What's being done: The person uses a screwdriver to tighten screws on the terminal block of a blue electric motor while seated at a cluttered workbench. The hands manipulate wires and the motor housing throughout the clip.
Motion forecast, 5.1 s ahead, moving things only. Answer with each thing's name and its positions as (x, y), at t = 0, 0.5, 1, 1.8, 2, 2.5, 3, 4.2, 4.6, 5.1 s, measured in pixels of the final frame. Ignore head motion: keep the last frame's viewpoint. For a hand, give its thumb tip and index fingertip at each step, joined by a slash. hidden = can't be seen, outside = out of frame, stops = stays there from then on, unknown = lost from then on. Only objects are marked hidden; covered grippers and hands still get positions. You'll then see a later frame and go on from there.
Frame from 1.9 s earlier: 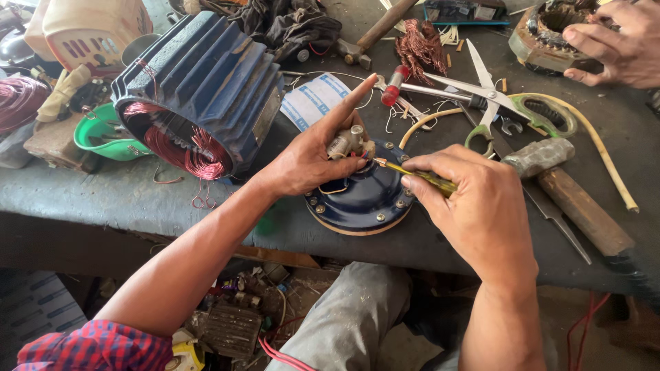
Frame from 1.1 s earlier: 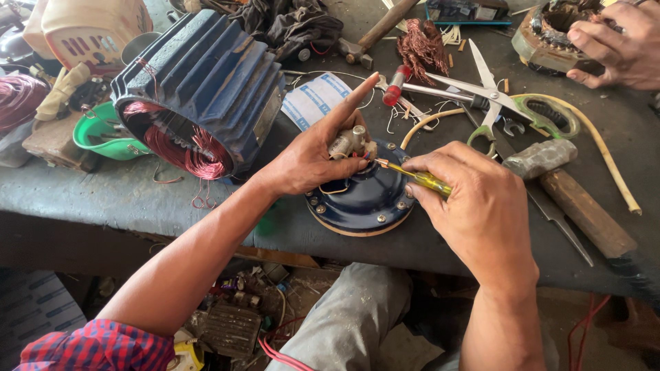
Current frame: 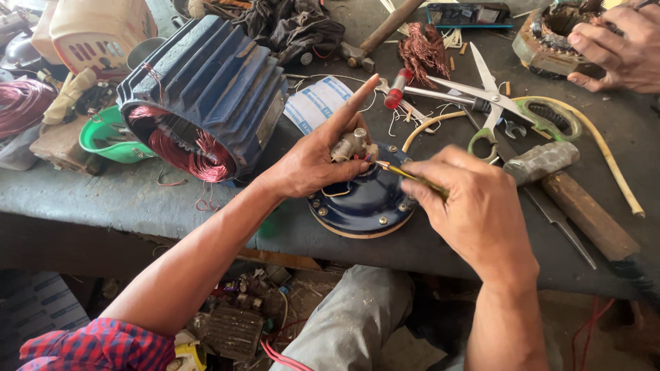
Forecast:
yellow-handled screwdriver: (415, 178) (416, 179) (418, 180) (416, 177) (417, 182) (419, 180) (407, 174) (377, 201) (371, 195) (379, 194)
left hand: (364, 170)/(372, 77) (366, 173)/(372, 77) (365, 172)/(373, 78) (364, 171)/(374, 76) (365, 171)/(374, 77) (364, 170)/(372, 77) (366, 170)/(373, 76) (349, 159)/(365, 85) (351, 165)/(360, 85) (354, 158)/(357, 87)
right hand: (404, 184)/(408, 166) (403, 181)/(410, 168) (406, 189)/(407, 167) (408, 183)/(412, 166) (402, 187)/(413, 171) (406, 186)/(408, 167) (406, 188)/(405, 167) (373, 172)/(376, 166) (369, 174)/(381, 168) (371, 173)/(381, 166)

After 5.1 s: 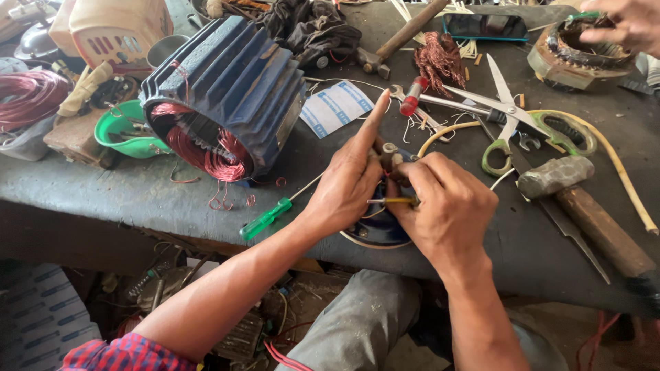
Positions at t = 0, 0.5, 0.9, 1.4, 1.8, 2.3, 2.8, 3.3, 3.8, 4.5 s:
yellow-handled screwdriver: (397, 200) (402, 204) (410, 205) (413, 213) (429, 204) (452, 183) (461, 173) (462, 172) (452, 177) (415, 190)
round dark blue motor with terminal block: (378, 207) (377, 206) (379, 204) (378, 205) (378, 206) (380, 205) (387, 208) (394, 210) (387, 210) (376, 205)
left hand: (372, 163)/(380, 93) (373, 162)/(383, 92) (381, 174)/(383, 89) (382, 176)/(386, 92) (379, 174)/(389, 93) (398, 182)/(396, 94) (393, 189)/(399, 108) (393, 195)/(402, 138) (383, 179)/(376, 131) (375, 177)/(324, 95)
right hand: (390, 178)/(401, 172) (396, 190)/(403, 175) (400, 180)/(404, 167) (398, 191)/(404, 177) (396, 197)/(410, 177) (402, 188)/(418, 172) (404, 191)/(419, 167) (404, 193)/(418, 170) (390, 184)/(409, 165) (384, 179)/(391, 150)

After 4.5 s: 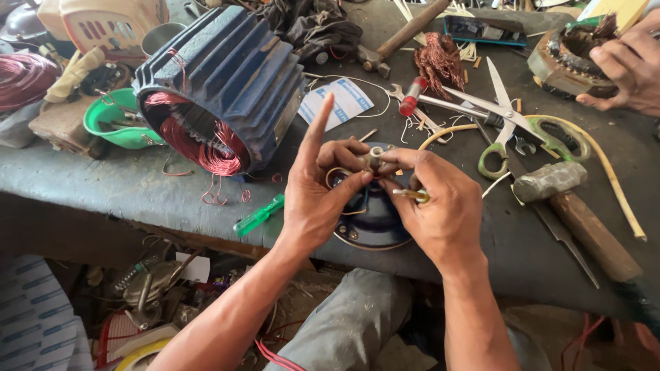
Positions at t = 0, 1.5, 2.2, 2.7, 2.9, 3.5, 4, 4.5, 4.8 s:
yellow-handled screwdriver: (414, 195) (432, 191) (450, 186) (396, 221) (412, 198) (415, 211) (396, 225) (454, 193) (434, 200)
round dark blue motor with terminal block: (374, 208) (386, 216) (372, 217) (370, 219) (371, 217) (372, 217) (369, 219) (374, 214) (375, 210)
left hand: (374, 181)/(327, 98) (385, 198)/(385, 127) (377, 196)/(364, 117) (376, 196)/(362, 114) (377, 196)/(362, 112) (376, 196)/(362, 114) (375, 197)/(361, 114) (377, 205)/(348, 113) (384, 196)/(362, 102)
right hand: (384, 183)/(392, 155) (401, 192)/(399, 190) (421, 191)/(420, 201) (390, 192)/(393, 184) (392, 192)/(394, 183) (401, 198)/(406, 181) (394, 198)/(391, 187) (425, 206)/(432, 181) (444, 226)/(449, 187)

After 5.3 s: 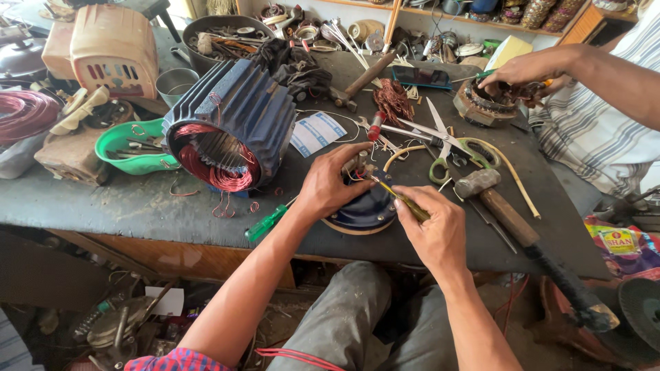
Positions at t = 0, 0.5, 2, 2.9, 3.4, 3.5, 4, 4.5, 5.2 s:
yellow-handled screwdriver: (403, 200) (400, 201) (408, 174) (397, 188) (400, 188) (399, 188) (400, 187) (400, 188) (398, 180)
left hand: (373, 185)/(371, 142) (372, 185)/(371, 144) (368, 180)/(364, 140) (362, 183)/(359, 142) stops
right hand: (399, 201)/(399, 187) (395, 202)/(393, 189) (399, 176)/(409, 162) (391, 192)/(400, 183) (393, 191)/(403, 184) (394, 193)/(402, 185) (394, 194)/(403, 182) (394, 193)/(405, 185) (390, 184)/(403, 174)

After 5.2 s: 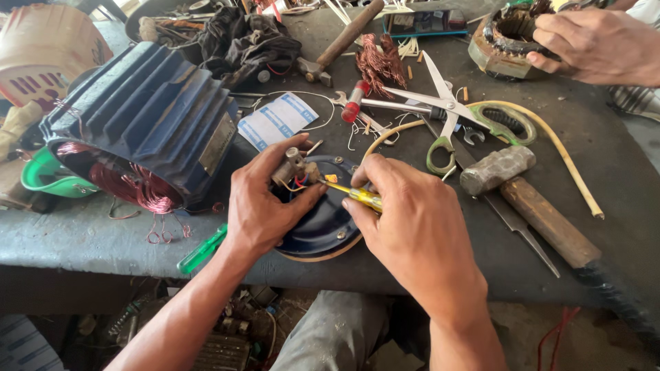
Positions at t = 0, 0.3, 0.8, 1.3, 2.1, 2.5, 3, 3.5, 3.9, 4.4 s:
yellow-handled screwdriver: (356, 194) (357, 191) (361, 190) (347, 187) (357, 189) (351, 190) (355, 191) (343, 189) (343, 189) (358, 190)
right hand: (344, 201)/(363, 185) (347, 200)/(350, 181) (342, 187)/(356, 180) (345, 193)/(349, 179) (349, 197)/(345, 171) (348, 200)/(341, 178) (339, 195)/(352, 180) (343, 195)/(344, 179) (345, 192)/(350, 182) (348, 199)/(349, 181)

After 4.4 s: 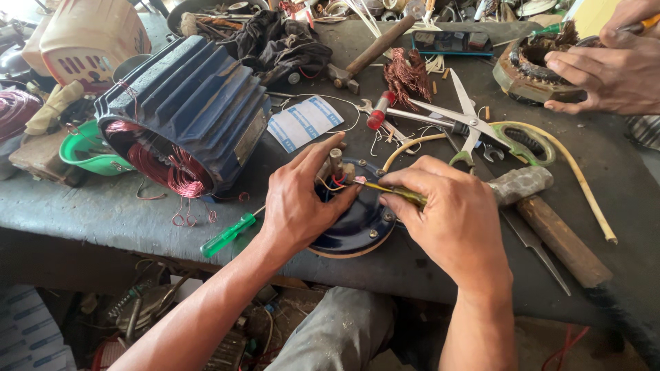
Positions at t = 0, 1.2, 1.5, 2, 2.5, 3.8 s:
yellow-handled screwdriver: (394, 192) (371, 200) (372, 190) (374, 187) (370, 197) (360, 204)
round dark blue motor with terminal block: (353, 213) (347, 217) (345, 215) (340, 218) stops
left hand: (359, 187)/(341, 131) (339, 204)/(330, 125) (338, 196)/(334, 127) (343, 194)/(347, 144) (334, 196)/(350, 153) (334, 200)/(345, 146)
right hand: (384, 199)/(386, 182) (353, 201)/(350, 179) (354, 193)/(355, 175) (350, 191)/(363, 173) (348, 194)/(356, 167) (347, 186)/(361, 167)

